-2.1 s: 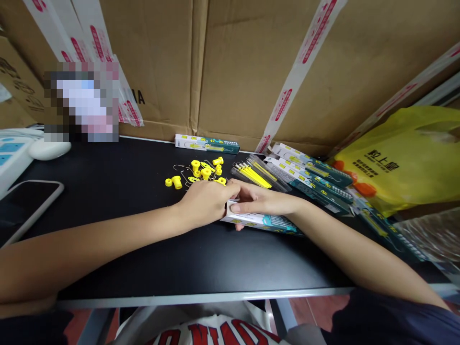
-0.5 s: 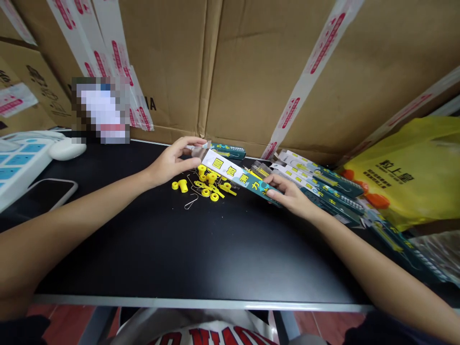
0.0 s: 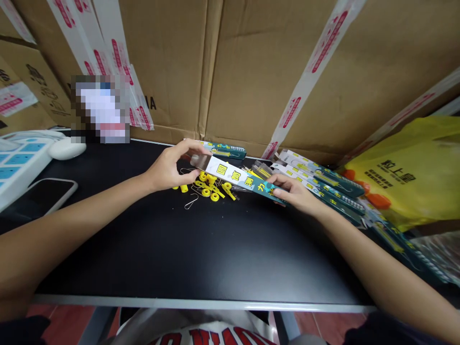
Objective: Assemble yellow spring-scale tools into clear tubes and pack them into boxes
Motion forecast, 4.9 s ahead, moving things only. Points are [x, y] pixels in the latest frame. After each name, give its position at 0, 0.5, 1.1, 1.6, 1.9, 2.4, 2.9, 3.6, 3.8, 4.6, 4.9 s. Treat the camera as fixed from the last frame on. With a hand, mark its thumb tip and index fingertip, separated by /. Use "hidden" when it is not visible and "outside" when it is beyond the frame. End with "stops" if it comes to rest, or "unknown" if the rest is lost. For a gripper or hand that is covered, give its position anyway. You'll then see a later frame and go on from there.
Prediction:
long white and teal product box: [241, 178] [242, 178] [228, 191] [227, 196] [224, 192] [224, 187] [223, 186] [223, 186] [223, 183] [223, 187] [223, 189]
left hand: [199, 174]/[207, 156] [201, 168]/[208, 167] [189, 170]/[191, 170] [187, 172]/[189, 175] [185, 170]/[187, 172] [182, 165]/[186, 161] [182, 160]/[181, 162] [179, 158]/[172, 161] [169, 150]/[169, 160] [182, 162]/[176, 173] [182, 164]/[176, 180]
right hand: [270, 191]/[267, 188] [270, 192]/[267, 188] [254, 196]/[249, 199] [261, 217]/[258, 201] [255, 211]/[258, 201] [251, 211]/[253, 199] [248, 209]/[247, 197] stops

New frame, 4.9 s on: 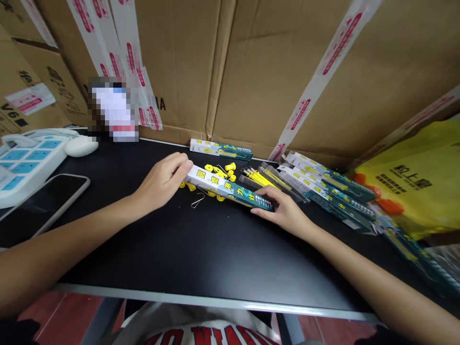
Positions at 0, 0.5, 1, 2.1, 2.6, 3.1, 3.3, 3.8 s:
long white and teal product box: [229, 189] [231, 188] [233, 181] [219, 154] stops
left hand: [191, 163]/[185, 179] [196, 173]/[183, 176] [197, 179]/[184, 166] [190, 155]/[193, 156] [192, 160]/[197, 152] [192, 151]/[197, 144] [200, 148]/[208, 144] [210, 211]/[208, 215]
right hand: [251, 210]/[253, 199] [253, 206]/[256, 193] [261, 197]/[263, 185] [243, 161]/[241, 156] [244, 161]/[240, 158] [258, 171]/[257, 171] [268, 184]/[268, 183] [256, 178]/[258, 178]

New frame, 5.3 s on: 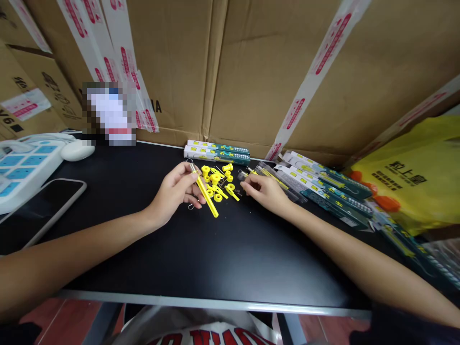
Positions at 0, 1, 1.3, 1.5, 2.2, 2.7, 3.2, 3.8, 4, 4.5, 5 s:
yellow rod with spring: [206, 195] [214, 219] [209, 208] [204, 198] [211, 203] [211, 207] [215, 211] [215, 207] [217, 220] [209, 195] [208, 192]
small yellow ring cap: [230, 188] [230, 188] [230, 188] [230, 188] [226, 203] [225, 207] [227, 212] [226, 205] [222, 219] [195, 199] hidden
left hand: [202, 175]/[199, 175] [216, 220]/[218, 219] [211, 208]/[212, 211] [207, 200]/[209, 203] [210, 205]/[213, 204] [212, 209]/[213, 210] [214, 214]/[214, 214] [213, 210]/[212, 210] [215, 224]/[221, 218] [208, 198]/[207, 202] [212, 194]/[207, 201]
right hand: [242, 185]/[249, 193] [225, 223]/[234, 230] [238, 192]/[234, 190] [235, 192]/[229, 184] [224, 210]/[223, 201] [224, 214]/[224, 205] [227, 207]/[224, 205] [225, 209]/[228, 211] [217, 223]/[225, 226] [238, 187]/[239, 194] [233, 185]/[229, 183]

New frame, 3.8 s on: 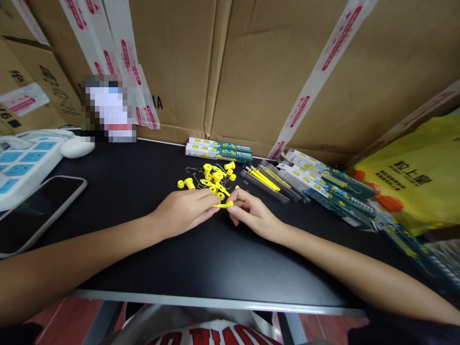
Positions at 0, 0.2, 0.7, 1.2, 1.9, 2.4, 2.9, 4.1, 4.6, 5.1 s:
yellow rod with spring: [217, 206] [220, 219] [212, 194] [211, 191] [210, 192] [210, 191] [211, 201] [216, 204] [214, 206] [214, 206]
small yellow ring cap: [229, 204] [225, 218] [197, 198] hidden hidden hidden hidden hidden hidden hidden
metal wire hook: hidden hidden hidden hidden hidden [227, 211] [217, 222] [223, 204] [222, 205] [220, 209]
left hand: [216, 209]/[215, 209] [217, 223]/[223, 217] [210, 197]/[209, 201] [215, 193]/[209, 200] [215, 196]/[214, 203] [218, 195]/[212, 206] [221, 206]/[213, 215] [216, 206]/[213, 216] [213, 208]/[215, 215] [213, 210]/[214, 218]
right hand: [227, 208]/[231, 210] [219, 222]/[227, 225] [240, 186]/[241, 193] [235, 183]/[231, 182] [230, 181]/[226, 185] [229, 207]/[230, 212] [222, 216]/[225, 218] [220, 209]/[229, 207] [222, 207]/[231, 211] [220, 212]/[228, 213]

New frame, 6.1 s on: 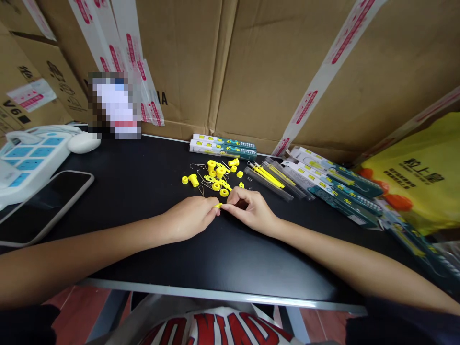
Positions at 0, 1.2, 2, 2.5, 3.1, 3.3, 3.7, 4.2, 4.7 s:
yellow rod with spring: [218, 205] [221, 204] [224, 191] [224, 196] [224, 198] stops
metal wire hook: [223, 206] [226, 203] [231, 193] [229, 198] [229, 200] [229, 200] [230, 200] [228, 197] hidden
left hand: [217, 209]/[216, 218] [221, 206]/[220, 219] [224, 194]/[217, 207] [223, 198]/[218, 210] [223, 199]/[219, 211] [223, 200]/[220, 213] [227, 202]/[225, 216] [225, 205]/[225, 214] [230, 202]/[229, 204]
right hand: [221, 208]/[233, 210] [225, 204]/[236, 208] [229, 198]/[236, 199] [228, 200]/[232, 201] [230, 204]/[234, 209] [229, 204]/[234, 210] [230, 200]/[238, 209] [228, 198]/[233, 209] [229, 195]/[241, 205]

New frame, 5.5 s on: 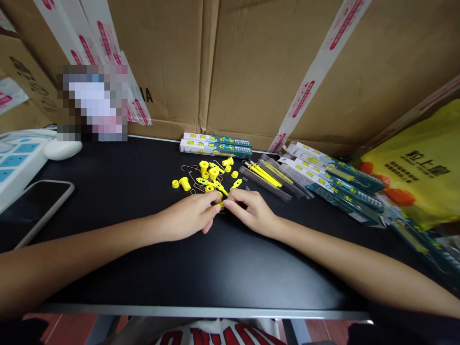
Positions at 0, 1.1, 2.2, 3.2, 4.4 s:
left hand: [221, 207]/[215, 216] [216, 202]/[210, 214] [221, 210]/[215, 220] [221, 213]/[226, 213] [218, 211]/[224, 210]

